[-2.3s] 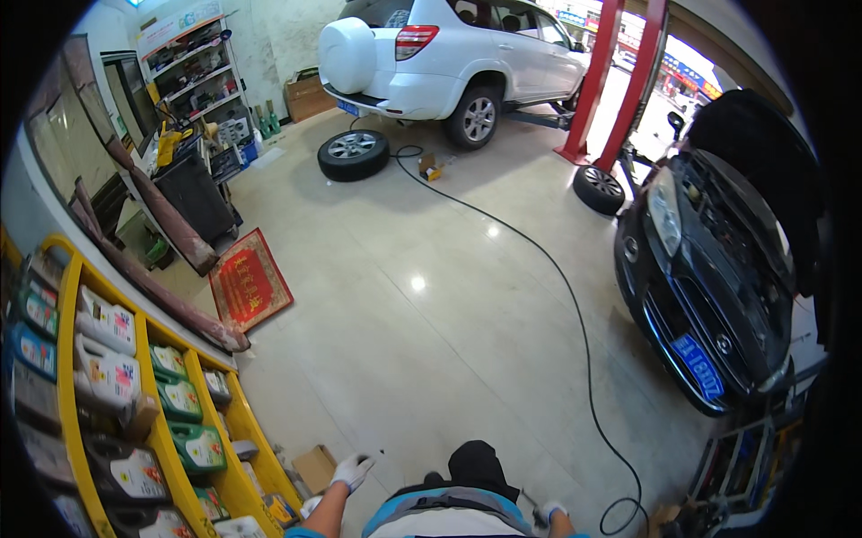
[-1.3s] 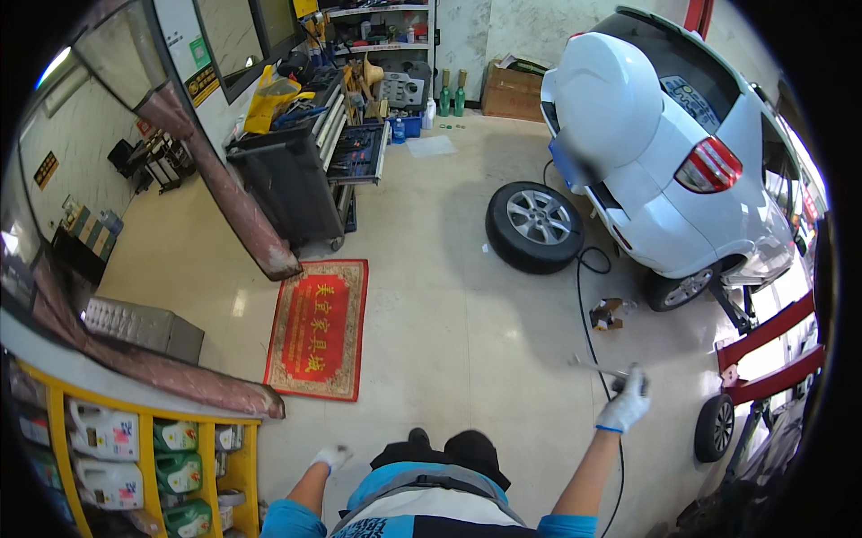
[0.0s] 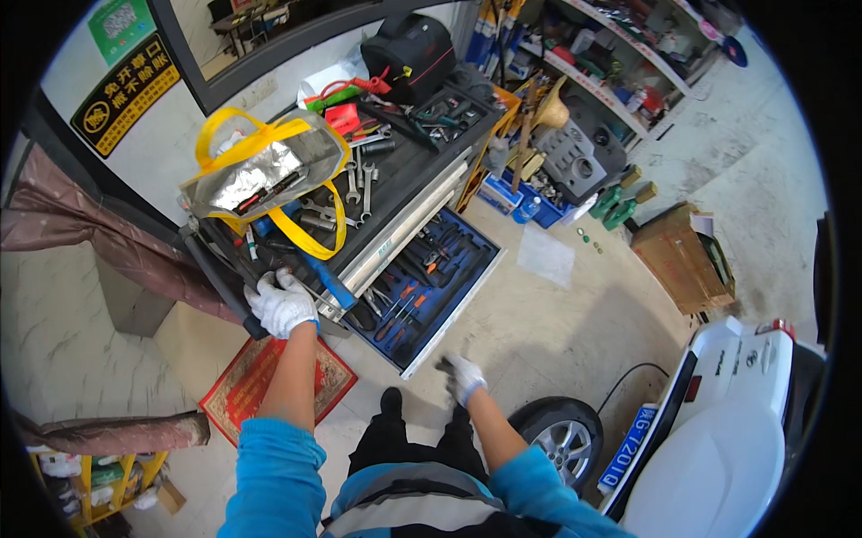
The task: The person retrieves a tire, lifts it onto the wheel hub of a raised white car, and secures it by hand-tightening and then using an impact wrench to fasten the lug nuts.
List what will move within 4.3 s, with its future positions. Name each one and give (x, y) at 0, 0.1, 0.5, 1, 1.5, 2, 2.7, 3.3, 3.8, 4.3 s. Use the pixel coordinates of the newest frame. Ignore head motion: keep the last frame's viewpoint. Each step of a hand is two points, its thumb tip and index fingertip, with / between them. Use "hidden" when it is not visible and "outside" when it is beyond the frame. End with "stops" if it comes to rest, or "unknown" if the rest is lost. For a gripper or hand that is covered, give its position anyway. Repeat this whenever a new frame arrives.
silver combination wrench: (446, 366) (419, 323) hidden hidden hidden (465, 302) (431, 293) (435, 290) stops
blue-lined wrench drawer: (411, 256) (411, 256) (403, 240) (408, 247) (401, 260) (432, 287) (436, 296) stops
left hand: (282, 272)/(269, 276) (279, 278)/(268, 281) (271, 291)/(263, 289) (274, 285)/(266, 285) (273, 283)/(265, 284) stops
right hand: (447, 353)/(443, 363) (411, 319)/(409, 330) (385, 263)/(371, 277) (401, 255)/(386, 274) (388, 265)/(385, 285) (460, 310)/(462, 310) (436, 298)/(438, 293) (437, 293)/(439, 286) (432, 297)/(438, 293) (434, 291)/(438, 286)

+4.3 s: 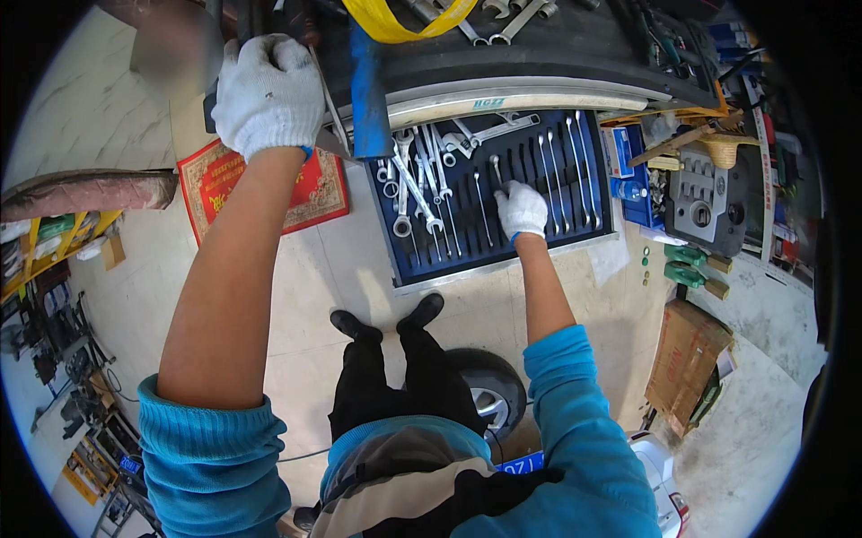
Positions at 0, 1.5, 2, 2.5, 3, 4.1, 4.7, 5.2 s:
tire on silver alloy wheel: (482, 397) (482, 397) (482, 397) (482, 397) (482, 397) (482, 397) (486, 433) (480, 427)
silver combination wrench: (501, 183) (490, 206) (481, 202) (483, 210) (483, 210) hidden hidden hidden
slim silver wrench: (483, 208) (483, 208) (483, 208) (511, 193) (493, 195) hidden hidden hidden
left hand: (286, 44)/(274, 44) (285, 44)/(270, 39) (286, 43)/(274, 41) (287, 45)/(276, 41) (286, 42)/(273, 40) (259, 6)/outside (404, 216)/(419, 205) (368, 349)/(368, 335)
right hand: (498, 193)/(506, 190) (487, 205)/(488, 207) (479, 210)/(489, 213) (501, 199)/(511, 200) (492, 208)/(502, 208) (404, 426)/(401, 427) (438, 407)/(433, 412) (446, 403)/(433, 404)

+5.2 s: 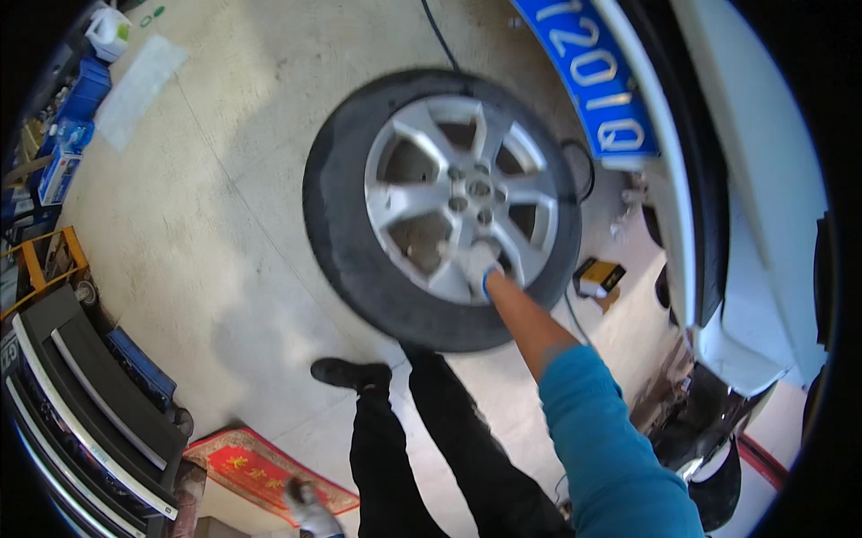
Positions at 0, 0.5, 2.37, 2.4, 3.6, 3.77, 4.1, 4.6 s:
tire on silver alloy wheel: (444, 208) (437, 184) hidden hidden hidden hidden hidden hidden
left hand: (301, 483)/(289, 476) (496, 416)/(370, 433) unknown
right hand: (440, 250)/(461, 256) (464, 201)/(455, 211) unknown

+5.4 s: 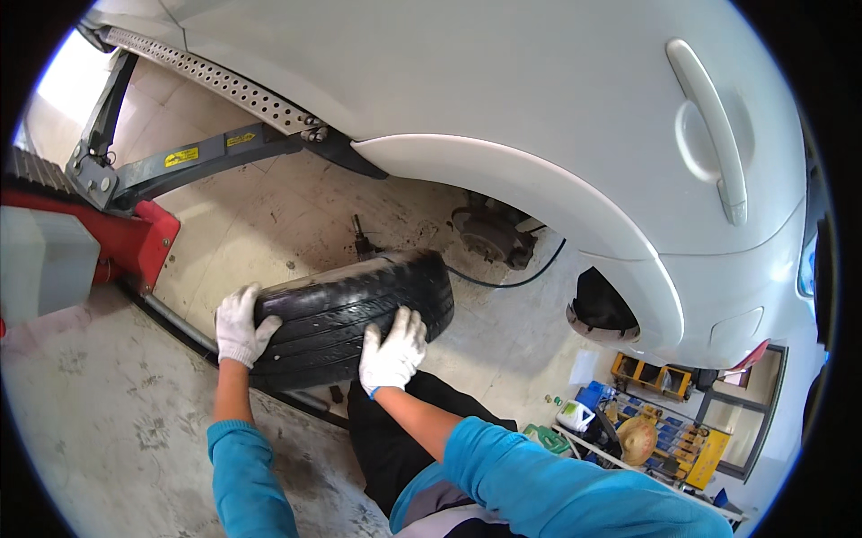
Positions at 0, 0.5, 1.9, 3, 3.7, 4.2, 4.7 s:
tire on silver alloy wheel: (343, 323) (402, 311) (462, 289) (458, 286) (459, 286) (462, 278) (466, 277)
left hand: (274, 319)/(256, 286) (468, 292)/(461, 267) (382, 254)/(383, 248) (370, 261)/(379, 246) (368, 232)/(369, 226) (367, 236)/(376, 242) unknown
right hand: (371, 327)/(406, 308) (502, 335)/(519, 329) unknown

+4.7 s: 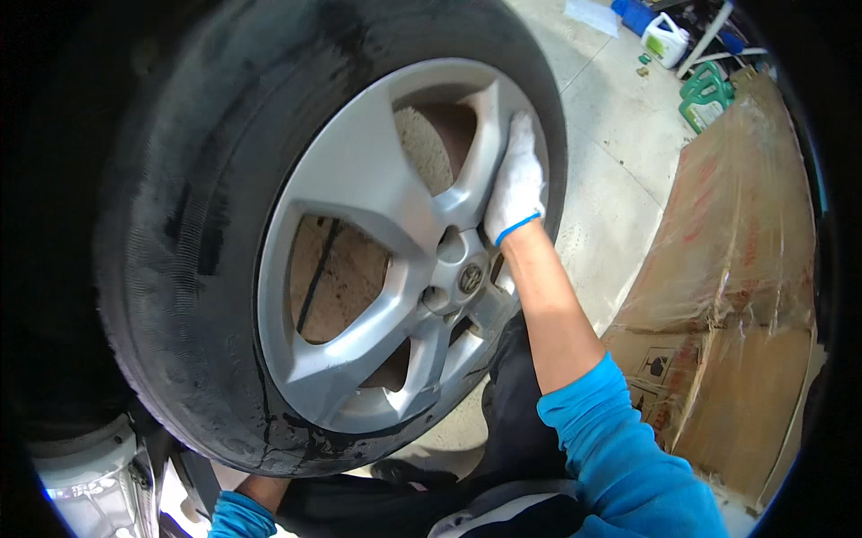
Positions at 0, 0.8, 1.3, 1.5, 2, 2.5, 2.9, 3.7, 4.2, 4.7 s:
tire on silver alloy wheel: (343, 235) (376, 235) (374, 257) (376, 225) (347, 224) (333, 179) (322, 188) (313, 203) (311, 202) (315, 172)
right hand: (520, 119)/(495, 125) (597, 162)/(549, 154) (672, 160)/(608, 100) (682, 150)/(618, 101) (582, 109)/(527, 93) (517, 93)/(473, 93) (505, 104)/(462, 104) (502, 98)/(468, 95) (502, 93)/(460, 99) (495, 102)/(449, 107)

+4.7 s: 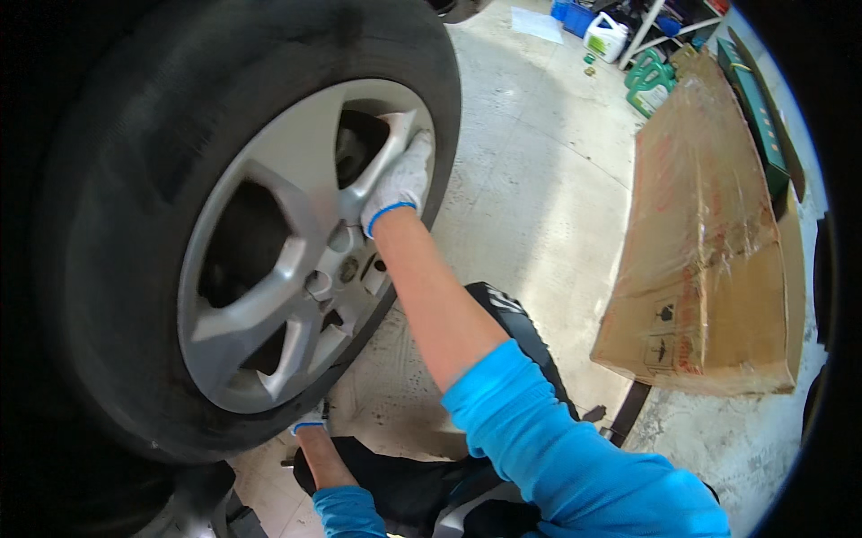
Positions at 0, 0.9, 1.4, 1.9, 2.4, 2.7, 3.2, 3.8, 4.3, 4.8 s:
tire on silver alloy wheel: (267, 231) (289, 225) (297, 213) (294, 232) (294, 241) (287, 257) (250, 292) (298, 262) (294, 280) (282, 347)
bunch of chrome lug nuts: outside outside outside outside outside outside (287, 505) (453, 377) stops
left hand: (275, 383)/(287, 366) (280, 372)/(289, 353) (291, 458)/(290, 443) outside outside outside (299, 499)/(295, 498) (375, 378)/(356, 368) (300, 337)/(250, 334) (318, 313)/(266, 308)
right hand: (428, 135)/(386, 148) (392, 175)/(393, 179) (401, 198)/(401, 187) (384, 205)/(381, 196) (382, 207)/(383, 201) (379, 209)/(380, 205) (366, 215)/(368, 209) (339, 231)/(363, 213) (330, 239)/(366, 212) (364, 358)/(369, 346)

